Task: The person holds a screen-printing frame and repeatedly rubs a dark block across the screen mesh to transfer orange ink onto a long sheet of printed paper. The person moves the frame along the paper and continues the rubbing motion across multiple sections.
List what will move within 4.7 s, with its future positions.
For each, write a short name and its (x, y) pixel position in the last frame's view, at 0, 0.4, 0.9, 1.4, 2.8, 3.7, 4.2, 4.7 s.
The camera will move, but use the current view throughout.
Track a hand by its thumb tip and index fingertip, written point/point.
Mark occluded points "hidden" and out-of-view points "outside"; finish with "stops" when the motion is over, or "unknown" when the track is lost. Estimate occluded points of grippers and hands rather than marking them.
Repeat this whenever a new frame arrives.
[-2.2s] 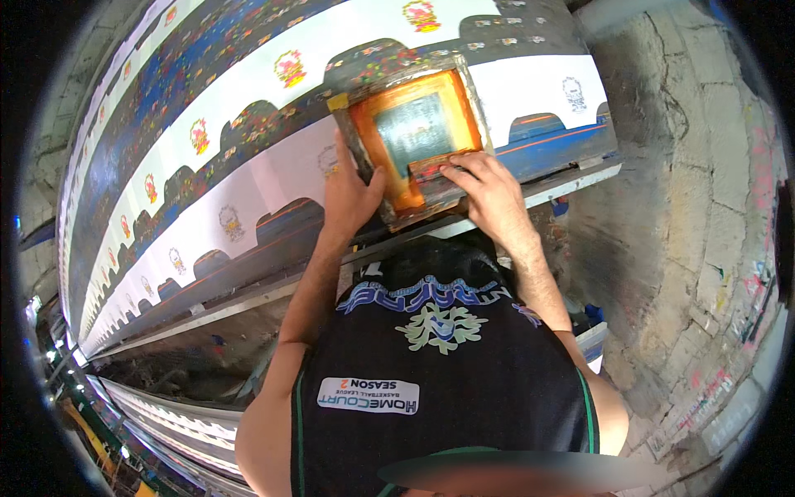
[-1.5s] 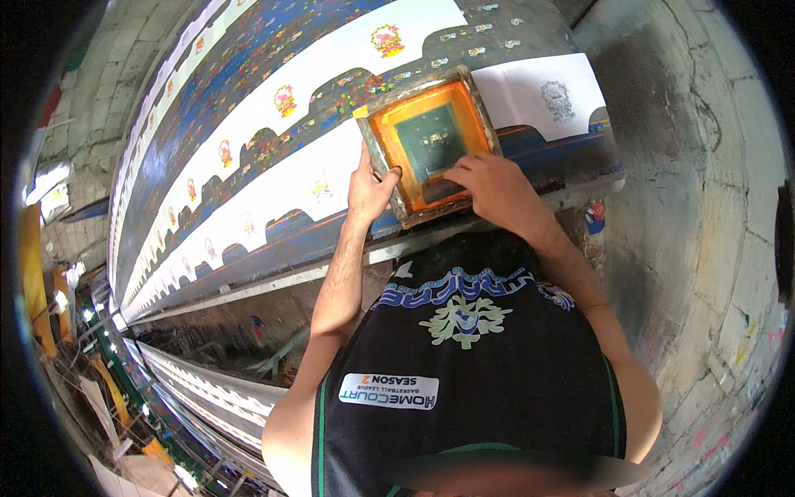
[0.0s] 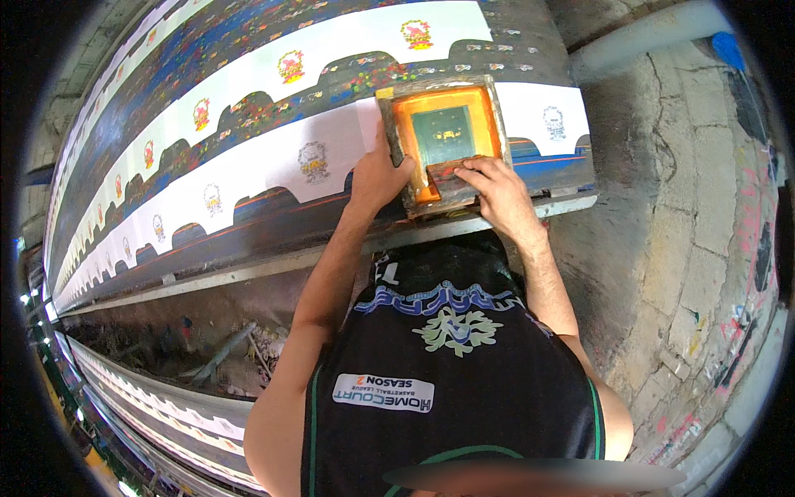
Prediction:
wooden screen-printing frame with orange ink: (445, 142) (462, 130) (534, 130) (528, 133) (549, 134) (611, 112) (570, 102) (524, 86)
dark squeegee block: (456, 178) (478, 170) (556, 160) (552, 169) (566, 164) (630, 133) (599, 120) (567, 86)
left hand: (410, 157)/(375, 119) (427, 150)/(394, 103) (506, 144)/(480, 104) (503, 146)/(477, 107) (519, 148)/(495, 103) (600, 131)/(559, 99) (557, 141)/(514, 120) (533, 143)/(490, 152)
right hand: (484, 191)/(460, 169) (499, 185)/(482, 162) (567, 174)/(560, 153) (568, 177)/(555, 160) (585, 171)/(571, 154) (631, 139)/(631, 119) (605, 122)/(604, 106) (567, 82)/(559, 66)

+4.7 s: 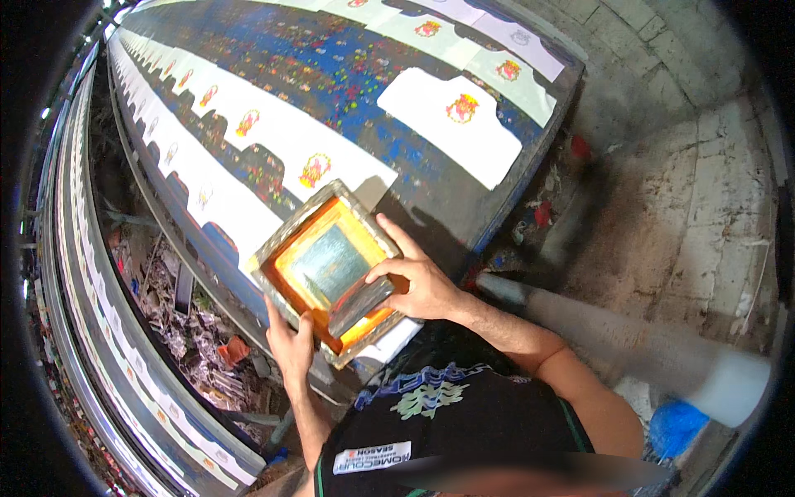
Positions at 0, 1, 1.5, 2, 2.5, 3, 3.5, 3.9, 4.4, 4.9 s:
wooden screen-printing frame with orange ink: (333, 271) (424, 148) (510, 74) (504, 63) (537, 40) (539, 35) (534, 40) (567, 58) (589, 101) (536, 59)
dark squeegee block: (361, 304) (463, 156) (542, 90) (533, 72) (557, 47) (559, 40) (549, 37) (572, 46) (596, 83) (537, 40)
left hand: (303, 313)/(263, 287) (402, 204)/(344, 197) (493, 107)/(440, 91) (486, 96)/(435, 79) (528, 65)/(490, 53) (538, 63)/(502, 59) (546, 70)/(522, 76) (589, 84)/(587, 100) (608, 122)/(610, 148) (557, 77)/(562, 103)
right hand: (377, 302)/(372, 283) (480, 160)/(467, 136) (551, 97)/(545, 75) (543, 75)/(536, 58) (564, 47)/(555, 34) (566, 39)/(557, 25) (551, 32)/(543, 23) (565, 39)/(561, 35) (586, 71)/(585, 75) (530, 31)/(525, 35)

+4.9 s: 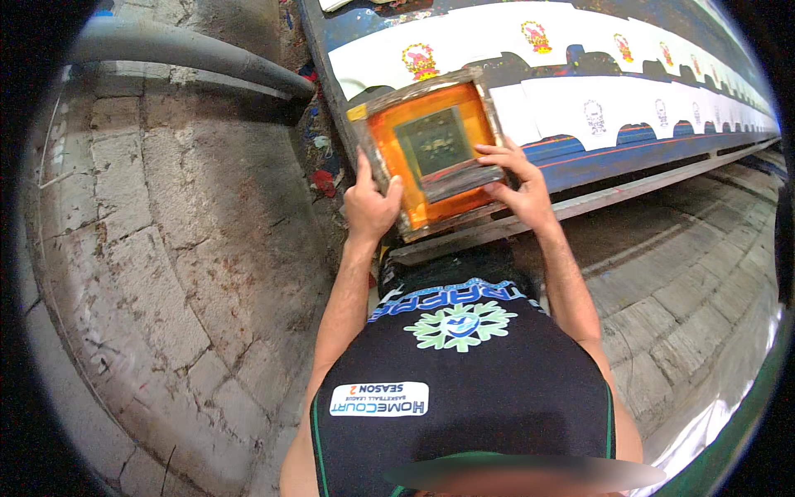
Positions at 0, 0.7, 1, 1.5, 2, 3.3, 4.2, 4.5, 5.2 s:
wooden screen-printing frame with orange ink: (432, 150) (456, 149) (459, 150) (465, 148) (469, 150) (458, 145) (476, 141) (477, 142) (494, 136)
dark squeegee block: (461, 181) (479, 184) (481, 185) (482, 164) (475, 164) (483, 182) (490, 173) (486, 149) (497, 132)
left hand: (394, 178)/(355, 145) (413, 174)/(385, 141) (416, 173)/(386, 139) (429, 168)/(391, 137) (434, 169)/(393, 138) (425, 170)/(383, 134) (440, 165)/(407, 127) (442, 164)/(409, 126) (460, 157)/(423, 124)
right hand: (483, 186)/(478, 162) (496, 193)/(492, 169) (507, 191)/(495, 172) (507, 169)/(485, 154) (495, 169)/(469, 155) (514, 199)/(492, 173) (512, 190)/(496, 168) (511, 153)/(486, 136) (527, 137)/(500, 121)

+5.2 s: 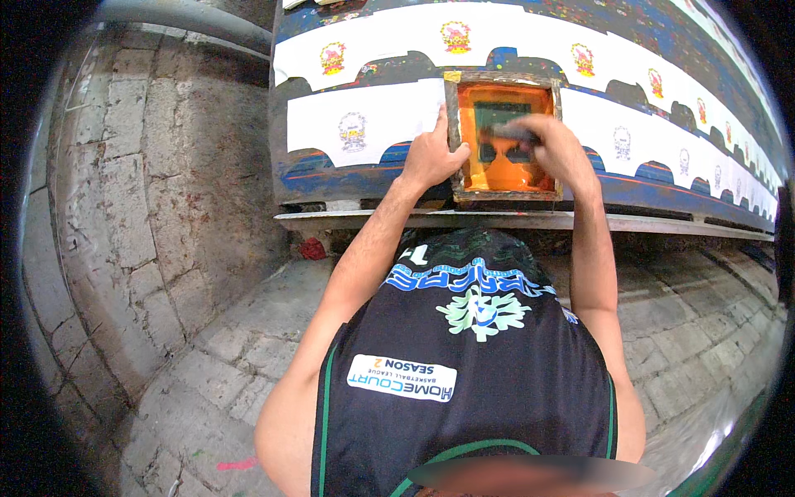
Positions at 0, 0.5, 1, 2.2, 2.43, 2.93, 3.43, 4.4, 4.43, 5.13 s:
wooden screen-printing frame with orange ink: (504, 137) (512, 136) (493, 125) (492, 139) (499, 139) (509, 142) (512, 143) (507, 142) (516, 142) (595, 168)
dark squeegee block: (509, 133) (517, 166) (500, 167) (494, 172) (499, 172) (504, 105) (514, 164) (523, 180) (533, 180) (613, 196)
left hand: (466, 148)/(437, 106) (474, 145)/(440, 105) (453, 140)/(424, 94) (449, 146)/(437, 104) (454, 148)/(437, 106) (469, 142)/(444, 106) (470, 137)/(448, 115) (467, 153)/(445, 108) (474, 154)/(452, 108) (567, 172)/(558, 130)
right hand: (538, 146)/(515, 124) (538, 183)/(516, 155) (523, 186)/(508, 158) (510, 192)/(498, 163) (518, 192)/(501, 165) (520, 112)/(505, 93) (537, 179)/(515, 156) (546, 200)/(534, 174) (552, 201)/(541, 176) (618, 219)/(617, 193)

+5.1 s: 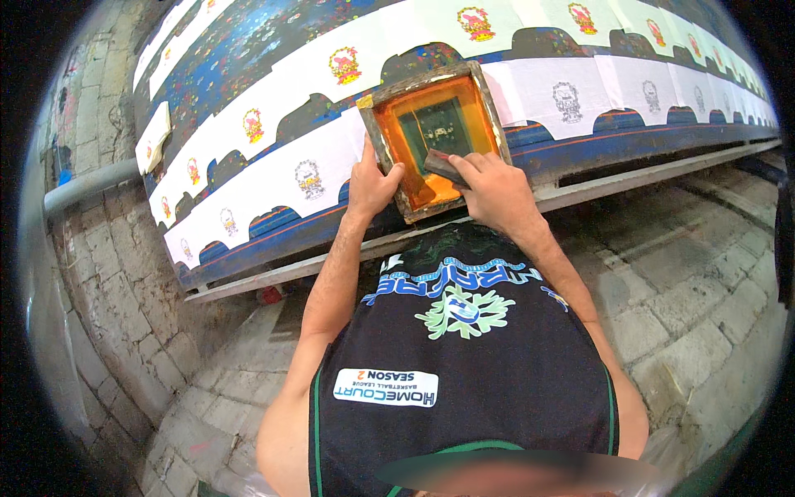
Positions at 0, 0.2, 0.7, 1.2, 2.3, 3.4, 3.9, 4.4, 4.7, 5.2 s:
wooden screen-printing frame with orange ink: (436, 139) (438, 138) (441, 138) (448, 137) (520, 117) (531, 117) (531, 115) (535, 114) (530, 113) (590, 104)
dark squeegee block: (452, 168) (451, 186) (442, 128) (450, 116) (546, 151) (537, 92) (548, 115) (557, 136) (555, 146) (617, 136)
left hand: (400, 163)/(376, 125) (400, 162)/(374, 125) (404, 161)/(373, 124) (413, 158)/(376, 123) (489, 138)/(448, 97) (497, 137)/(460, 97) (498, 132)/(467, 91) (506, 132)/(470, 94) (498, 133)/(463, 95) (566, 121)/(535, 79)
right hand: (471, 188)/(455, 162) (472, 188)/(447, 170) (457, 136)/(435, 124) (475, 119)/(448, 105) (569, 164)/(553, 143) (556, 101)/(539, 87) (567, 119)/(549, 104) (575, 142)/(561, 126) (576, 157)/(558, 137) (630, 150)/(621, 130)

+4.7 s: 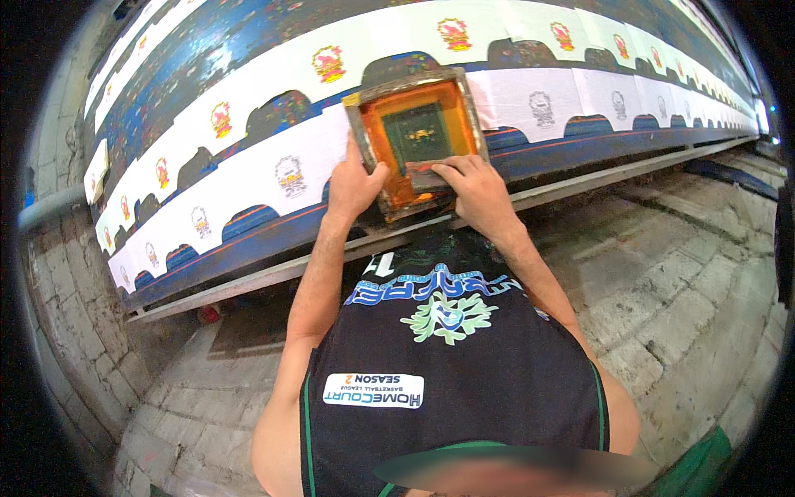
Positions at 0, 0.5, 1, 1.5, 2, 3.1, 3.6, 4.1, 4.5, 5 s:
wooden screen-printing frame with orange ink: (417, 140) (489, 123) (513, 121) (508, 121) (509, 120) (515, 121) (578, 110) stops
dark squeegee block: (436, 175) (516, 156) (539, 139) (523, 87) (531, 153) (536, 151) (596, 137) (603, 136) (591, 90) (599, 138)
left hand: (381, 165)/(348, 129) (457, 145)/(422, 103) (486, 138)/(453, 97) (479, 137)/(454, 97) (480, 137)/(452, 100) (487, 135)/(449, 96) (560, 119)/(534, 81) (556, 125)/(534, 92) stops
right hand: (462, 185)/(439, 166) (534, 170)/(521, 150) (552, 157)/(545, 137) (537, 100)/(525, 86) (547, 157)/(531, 145) (555, 161)/(539, 145) (611, 151)/(601, 132) (611, 147)/(604, 134) (599, 100)/(594, 88) (610, 143)/(599, 131)

